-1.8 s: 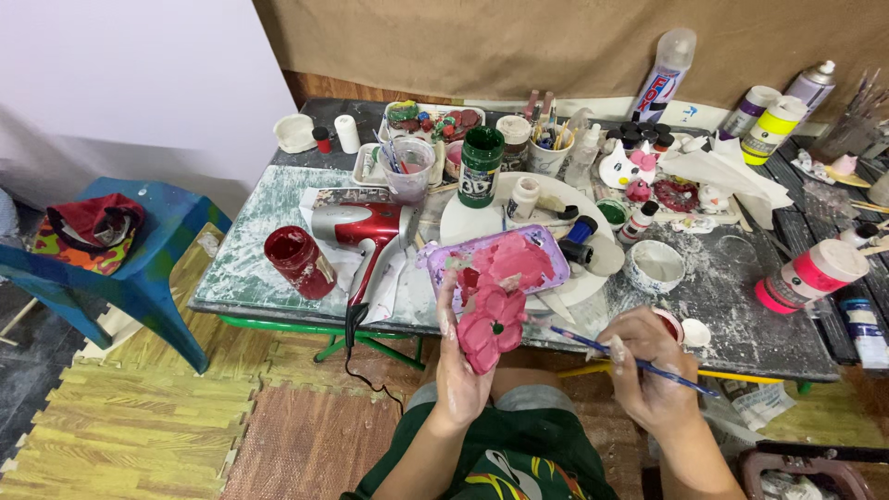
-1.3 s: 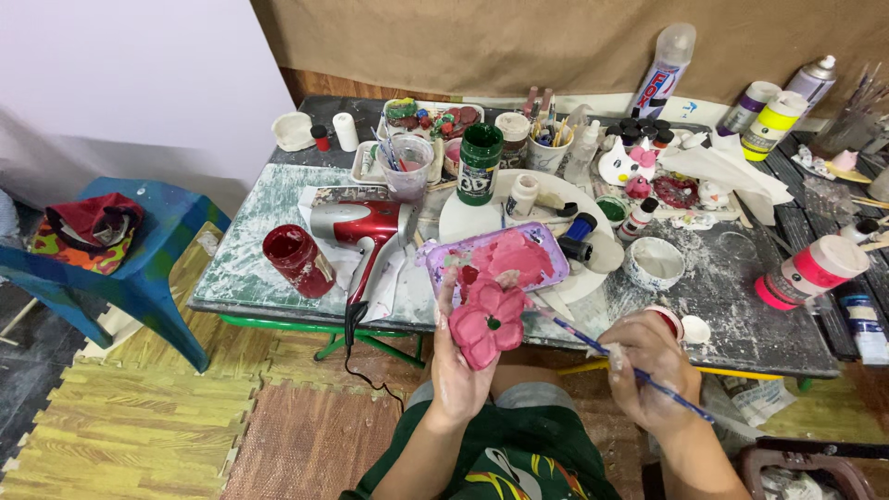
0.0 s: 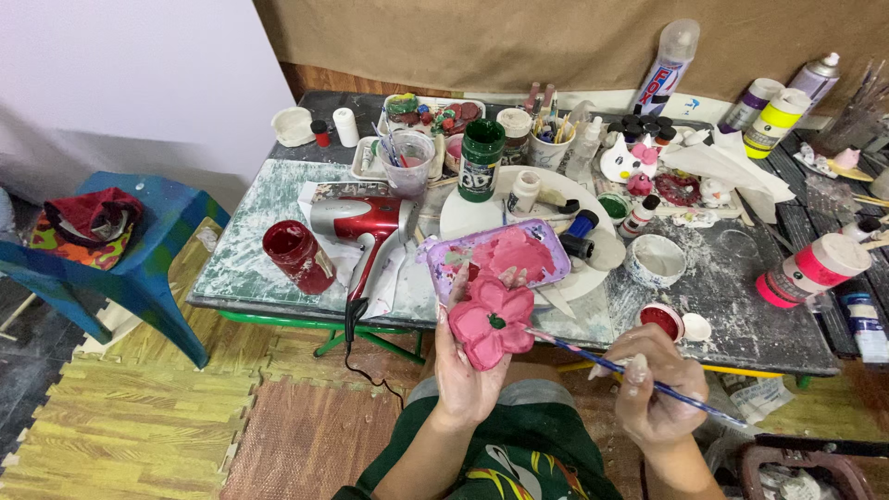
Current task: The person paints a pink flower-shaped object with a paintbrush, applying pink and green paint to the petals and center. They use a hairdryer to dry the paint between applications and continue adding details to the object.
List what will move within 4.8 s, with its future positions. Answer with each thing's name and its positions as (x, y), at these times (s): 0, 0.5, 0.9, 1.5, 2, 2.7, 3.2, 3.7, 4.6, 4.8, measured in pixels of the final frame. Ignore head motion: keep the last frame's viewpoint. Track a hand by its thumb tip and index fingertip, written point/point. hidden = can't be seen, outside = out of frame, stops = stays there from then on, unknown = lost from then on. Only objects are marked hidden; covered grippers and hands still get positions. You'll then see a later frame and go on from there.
pink flower-shaped object: (492, 322) (492, 322) (491, 320) (494, 310) (491, 311) (492, 311) (494, 309) (496, 308) (447, 292) (450, 292)
blue paintbrush: (636, 379) (641, 373) (640, 376) (653, 383) (627, 382) (639, 395) (637, 395) (646, 387) (603, 291) (587, 292)
left hand: (441, 312)/(467, 273) (440, 305)/(483, 272) (440, 307)/(468, 268) (444, 297)/(484, 272) (441, 300)/(469, 261) (443, 299)/(472, 262) (448, 297)/(475, 262) (450, 297)/(487, 275) (408, 291)/(434, 263) (409, 291)/(433, 263)
right hand: (632, 358)/(632, 365) (641, 357)/(638, 365) (633, 352)/(625, 364) (652, 375)/(668, 374) (624, 374)/(640, 373) (628, 376)/(637, 391) (636, 386)/(639, 393) (656, 381)/(671, 385) (592, 287)/(595, 282) (575, 293)/(576, 286)

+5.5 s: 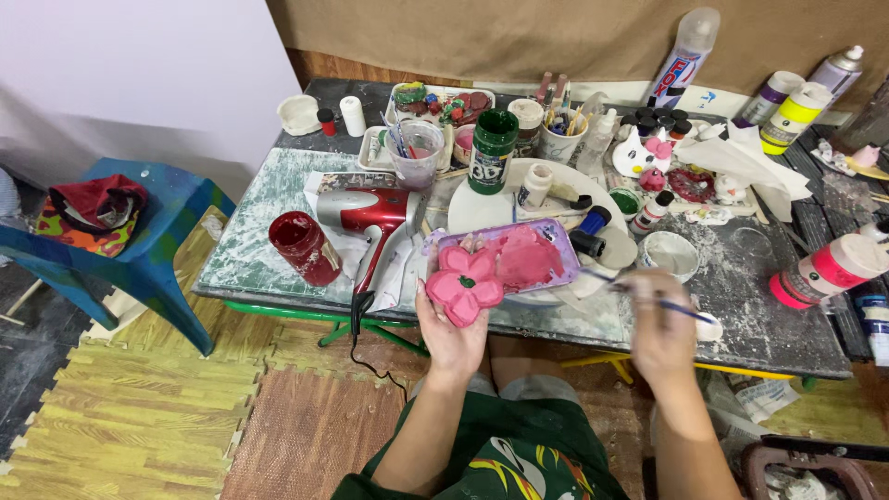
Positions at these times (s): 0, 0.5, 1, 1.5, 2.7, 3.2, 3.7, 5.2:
pink flower-shaped object: (465, 283) (514, 265) (523, 270) stops
blue paintbrush: (639, 293) (649, 391) (626, 383) (622, 386) (634, 394) (640, 391) (638, 385) (657, 384)
left hand: (418, 281)/(443, 249) (457, 253)/(485, 206) (471, 252)/(493, 210) (469, 257)/(492, 211) (467, 254)/(491, 212) (467, 256)/(492, 213) (464, 256)/(491, 212) (467, 256)/(498, 215)
right hand: (636, 281)/(626, 282) (648, 387)/(679, 388) (611, 370)/(642, 372) (608, 369)/(638, 372) (618, 377)/(647, 377) (624, 376)/(656, 374) (624, 373)/(655, 373) (649, 381)/(681, 385)

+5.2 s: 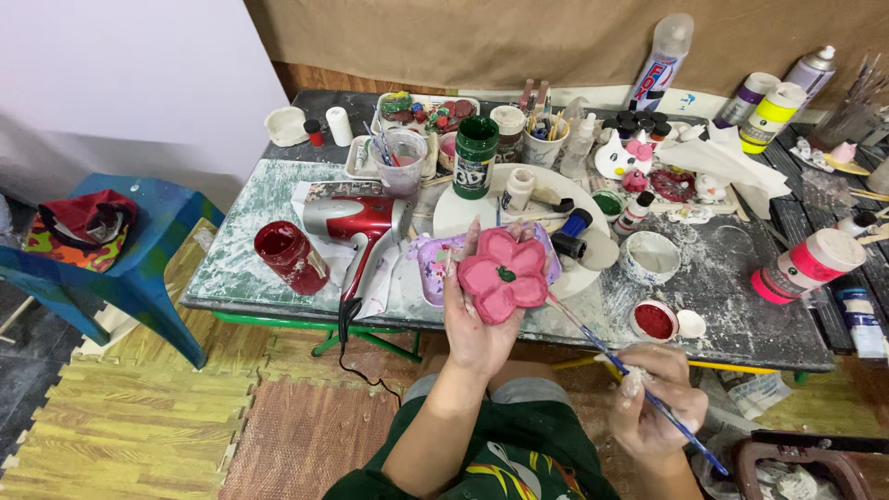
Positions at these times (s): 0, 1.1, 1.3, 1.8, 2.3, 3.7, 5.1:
pink flower-shaped object: (503, 275) (515, 284) (518, 288) (515, 288) (514, 288) (528, 298) (529, 306)
blue paintbrush: (636, 382) (664, 388) (629, 397) (613, 397) (613, 390) (605, 369) (612, 377)
left hand: (450, 262)/(479, 221) (461, 272)/(512, 245) (463, 278)/(489, 238) (459, 282)/(484, 242) (456, 280)/(484, 248) (472, 280)/(509, 242) (474, 288)/(511, 255)
right hand: (629, 380)/(659, 382) (667, 386)/(693, 386) (617, 383)/(645, 388) (598, 380)/(619, 382) (602, 377)/(620, 383) (585, 351)/(595, 360) (594, 360)/(612, 360)

